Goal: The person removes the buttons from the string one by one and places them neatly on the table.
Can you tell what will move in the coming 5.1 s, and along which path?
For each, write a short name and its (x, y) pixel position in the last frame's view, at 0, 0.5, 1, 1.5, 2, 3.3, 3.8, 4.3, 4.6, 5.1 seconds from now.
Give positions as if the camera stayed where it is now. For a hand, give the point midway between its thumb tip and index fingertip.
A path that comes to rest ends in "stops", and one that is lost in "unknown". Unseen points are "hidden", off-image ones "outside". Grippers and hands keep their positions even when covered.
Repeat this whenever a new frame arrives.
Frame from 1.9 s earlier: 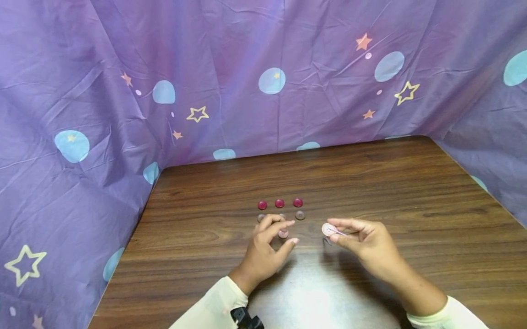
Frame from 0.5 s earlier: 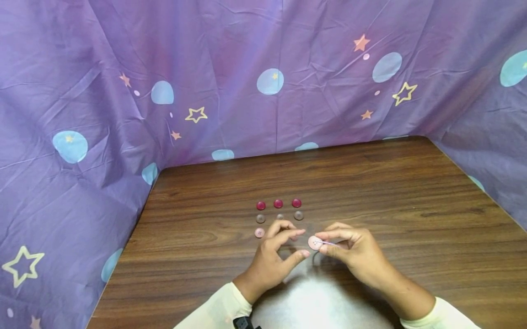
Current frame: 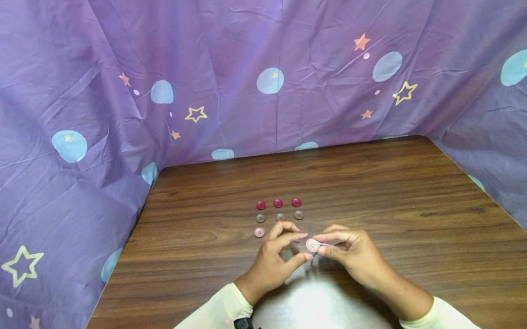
light pink button: (312, 245) (319, 255) (311, 249) (311, 248) (312, 249) (310, 248) (308, 245) stops
lavender string: (325, 245) (318, 247) (317, 245) (316, 246) (317, 246) (324, 247) (318, 242) (325, 232) (330, 227) (340, 219)
right hand: (320, 243) (321, 246) (321, 244) (320, 244) (320, 244) (317, 247) (323, 242) (333, 230) (341, 223) (354, 212)

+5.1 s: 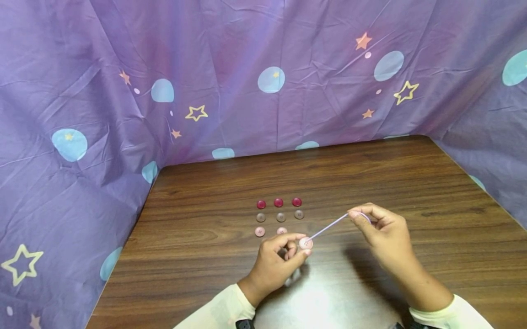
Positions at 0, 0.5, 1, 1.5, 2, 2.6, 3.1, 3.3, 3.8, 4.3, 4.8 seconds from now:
light pink button: (306, 243) (305, 242) (302, 238) (304, 236) (306, 240) (307, 240) (307, 238) (309, 241) (309, 238) (310, 235) (306, 232)
lavender string: (341, 218) (350, 213) (353, 211) (354, 209) (353, 209) (352, 211) (351, 211) (350, 211) (350, 211) stops
left hand: (314, 244) (313, 243) (310, 238) (311, 238) (314, 240) (315, 240) (315, 238) (316, 240) (316, 237) (317, 234) (315, 231)
right hand: (355, 212) (367, 205) (367, 204) (364, 206) (363, 206) (362, 207) (361, 207) (360, 207) (359, 208) stops

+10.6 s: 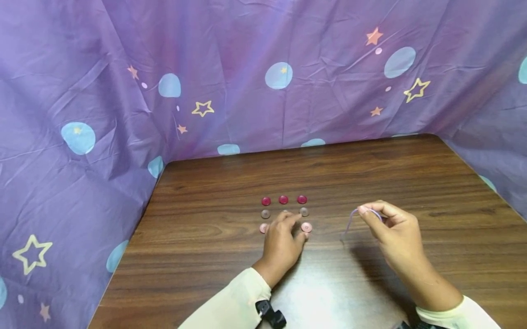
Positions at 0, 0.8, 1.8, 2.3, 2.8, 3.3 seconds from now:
lavender string: (352, 213) (353, 211) (347, 204) (348, 204) (350, 205) (352, 204)
left hand: (310, 222) (294, 215) (271, 214) (270, 214) (270, 215) (263, 212)
right hand: (363, 208) (364, 208) (355, 197) (357, 194) (360, 194) (362, 188)

